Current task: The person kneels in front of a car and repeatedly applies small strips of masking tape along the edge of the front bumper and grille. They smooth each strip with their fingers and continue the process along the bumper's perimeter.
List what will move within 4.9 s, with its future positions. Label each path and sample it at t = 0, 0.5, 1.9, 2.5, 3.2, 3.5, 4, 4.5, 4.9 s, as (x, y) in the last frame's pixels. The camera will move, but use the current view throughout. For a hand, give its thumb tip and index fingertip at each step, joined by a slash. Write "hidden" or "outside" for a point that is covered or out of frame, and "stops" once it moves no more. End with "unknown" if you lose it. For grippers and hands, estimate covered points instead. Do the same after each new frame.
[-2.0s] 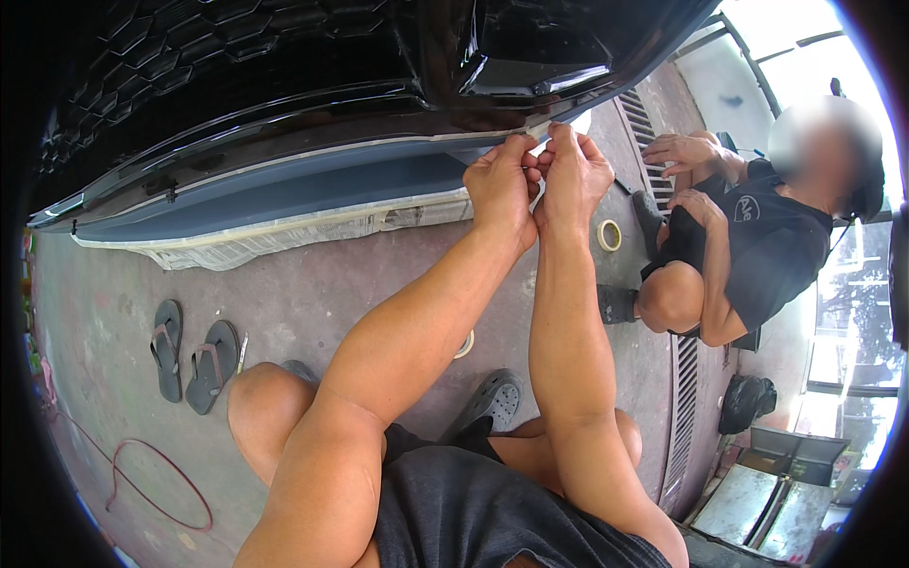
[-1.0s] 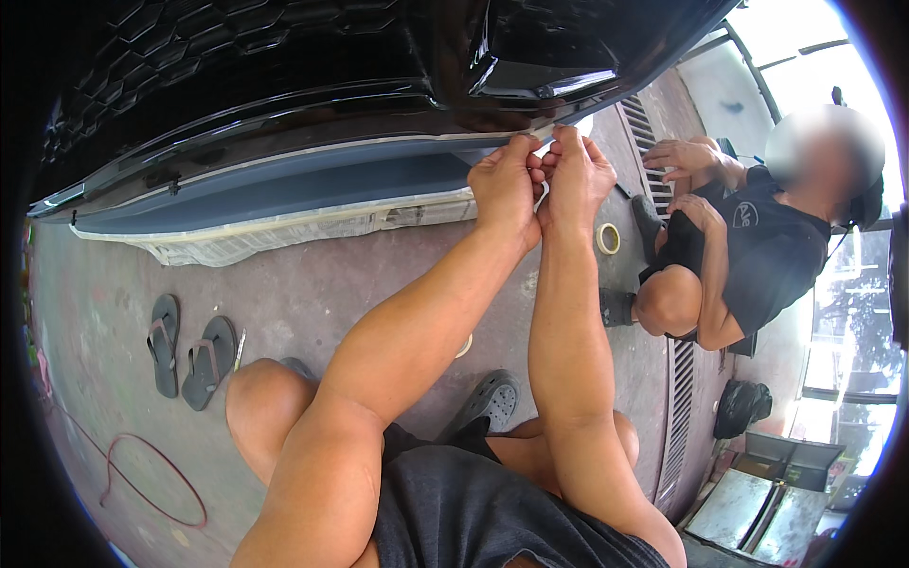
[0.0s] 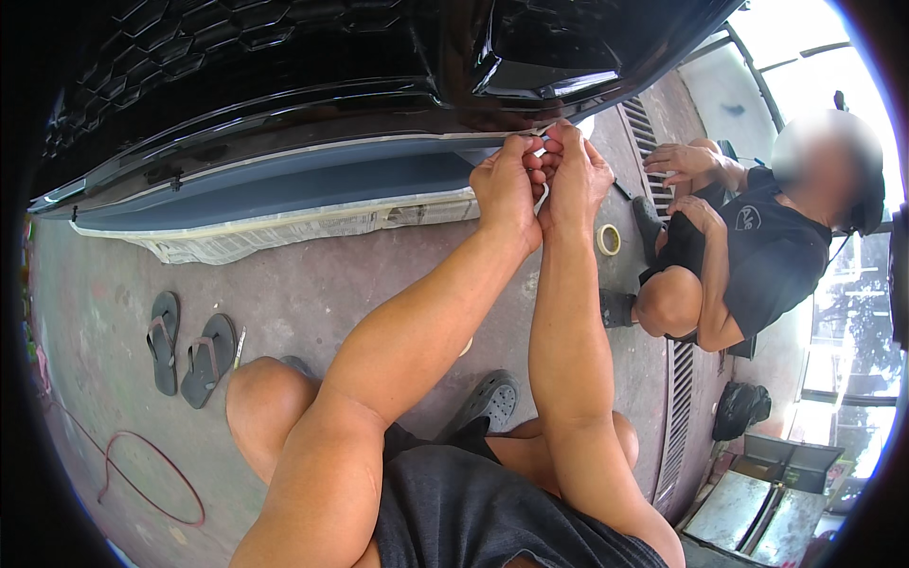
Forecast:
short strip of masking tape: (541, 132) (525, 139) (520, 115) (539, 123) stops
left hand: (528, 137)/(538, 144) (508, 147)/(526, 153) (511, 123)/(505, 118) (501, 123)/(577, 112) (503, 120)/(578, 91) (522, 112)/(601, 84) (507, 118)/(581, 81) (510, 115)/(590, 87) (485, 126)/(573, 92)
right hand: (564, 122)/(550, 134) (558, 135)/(534, 138) (533, 151)/(530, 146) (519, 155)/(513, 150) (523, 155)/(517, 151) stops

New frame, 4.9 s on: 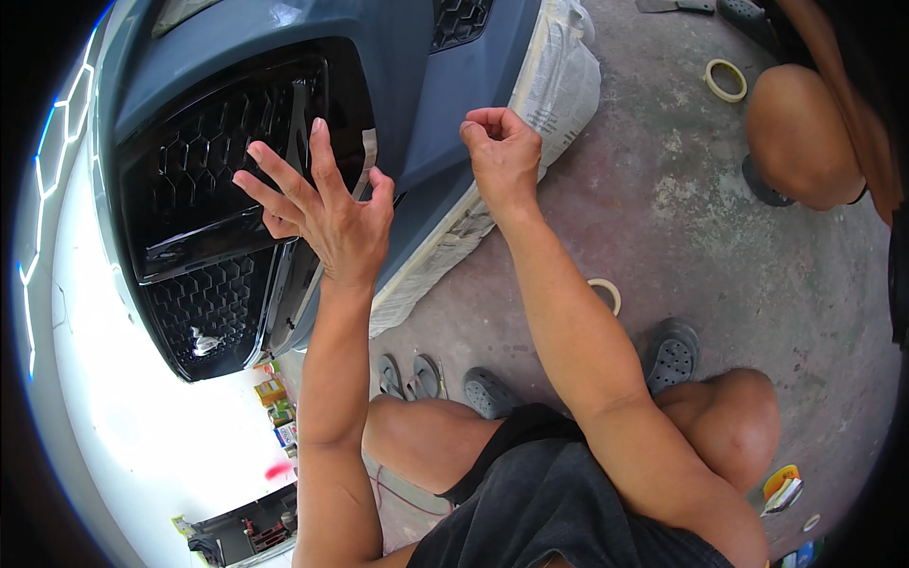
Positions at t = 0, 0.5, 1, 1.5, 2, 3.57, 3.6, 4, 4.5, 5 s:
left hand: (371, 174)/(329, 118) (374, 156)/(337, 82) (368, 144)/(332, 64) (370, 143)/(331, 66) (414, 198)/(388, 147) (365, 160)/(316, 96) (371, 158)/(328, 89) (373, 145)/(332, 71) (373, 147)/(323, 72) (376, 159)/(326, 85)
right hand: (469, 125)/(470, 122) (473, 124)/(472, 121) (469, 125)/(470, 122) (471, 123)/(472, 121) (477, 123)/(477, 120) (477, 130)/(475, 129) (476, 131)/(474, 131) (486, 121)/(484, 121) stops

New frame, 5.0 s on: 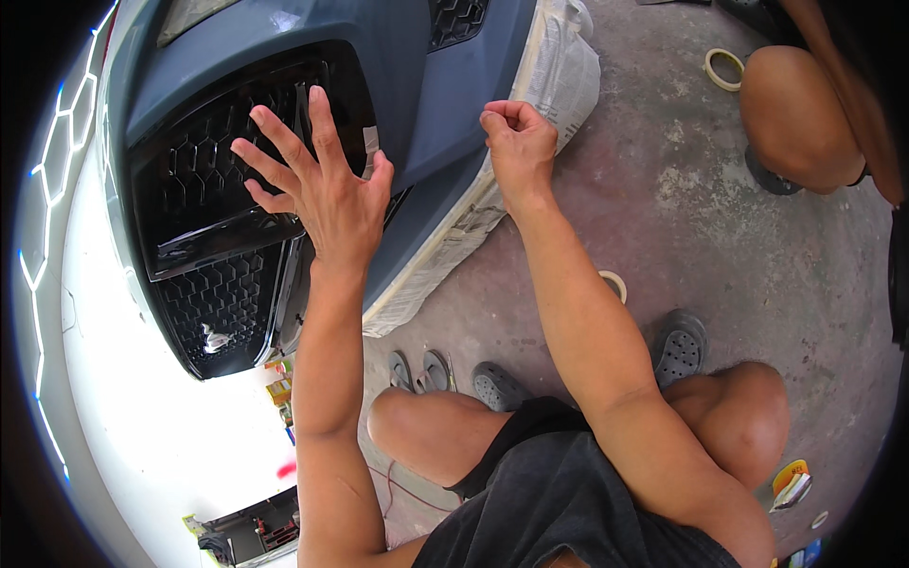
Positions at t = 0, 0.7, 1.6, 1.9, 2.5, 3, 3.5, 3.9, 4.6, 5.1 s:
masking tape roll: (612, 287) (612, 287) (612, 287) (612, 287) (612, 287) (612, 287) (612, 287) (612, 287) (593, 297) (389, 304)
left hand: (379, 156)/(326, 87) (389, 198)/(382, 152) (374, 173)/(345, 123) (368, 176)/(344, 125) (374, 165)/(347, 103) (383, 209)/(374, 165) (415, 193)/(375, 143) (428, 300)/(402, 281) (379, 327)/(349, 306) (394, 276)/(391, 250)
right hand: (487, 115)/(485, 113) (499, 114)/(497, 113) (498, 114)/(495, 113) (496, 115)/(493, 113) (494, 115)/(491, 113) (500, 118)/(499, 116) (488, 124)/(489, 120) (534, 114)/(529, 120) (596, 307)/(609, 287) (496, 251)/(501, 243)

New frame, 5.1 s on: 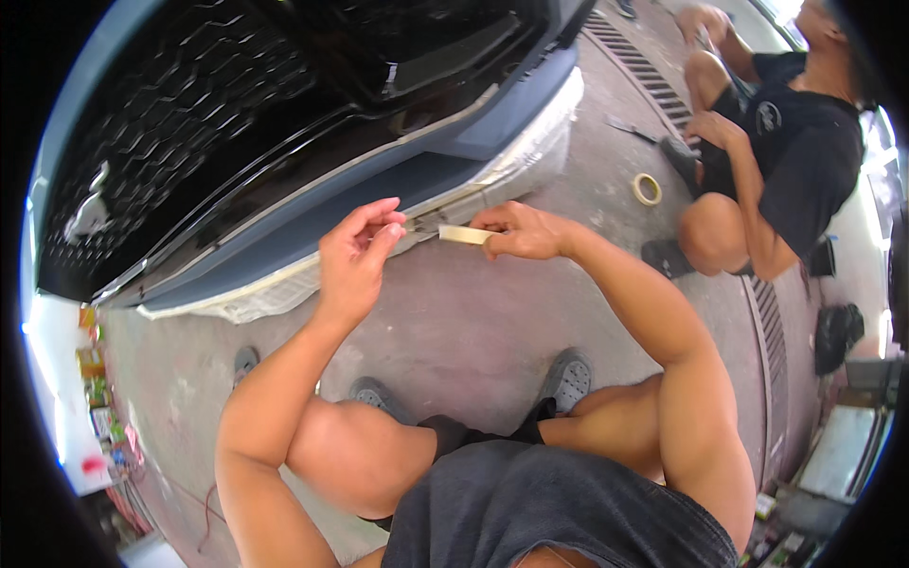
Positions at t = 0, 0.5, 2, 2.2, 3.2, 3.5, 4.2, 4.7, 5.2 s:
masking tape roll: (467, 234) (480, 243) (452, 231) (449, 229) (474, 275) hidden hidden hidden hidden
short strip of masking tape: hidden hidden hidden hidden (409, 244) (397, 246) (386, 261) (404, 244) (455, 181)
left hand: (397, 227)/(398, 202) (444, 244)/(432, 222) (425, 230)/(396, 231) (425, 231)/(398, 234) (425, 242)/(399, 237) (416, 245)/(390, 242) (407, 265)/(385, 260) (404, 270)/(382, 254) (463, 196)/(440, 193)
right hand: (488, 246)/(479, 244) (495, 264)/(478, 250) (453, 249)/(430, 174) (443, 243)/(424, 208) (440, 252)/(441, 265) (435, 253)/(441, 256) (435, 307)/(447, 308) (527, 270)/(528, 261) (462, 291)/(446, 274)

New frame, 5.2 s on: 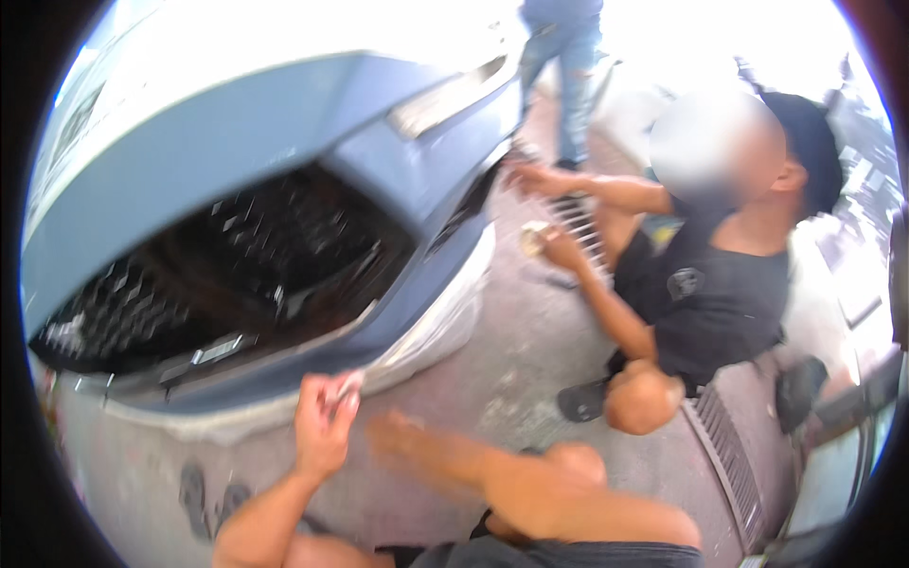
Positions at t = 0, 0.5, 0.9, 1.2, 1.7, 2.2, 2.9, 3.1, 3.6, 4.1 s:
short strip of masking tape: (348, 386) (282, 389) (361, 340) (395, 372) (398, 381) (406, 344) (411, 326) (417, 321) (403, 316) (406, 300)
left hand: (354, 399)/(336, 396) (294, 409)/(275, 413) (381, 365)/(352, 379) (391, 391)/(382, 397) (390, 396)/(383, 405) (380, 372)/(393, 363) (384, 343)/(395, 331) (391, 339)/(400, 327) (385, 335)/(389, 332) (389, 318)/(397, 318)
right hand: (381, 450)/(367, 434) (343, 479)/(338, 471) (400, 350)/(392, 345) (428, 360)/(423, 364) (409, 361)/(408, 367) (427, 330)/(424, 328) (430, 317)/(428, 320) (431, 318)/(428, 322) (422, 308)/(423, 308) (422, 291)/(425, 296)

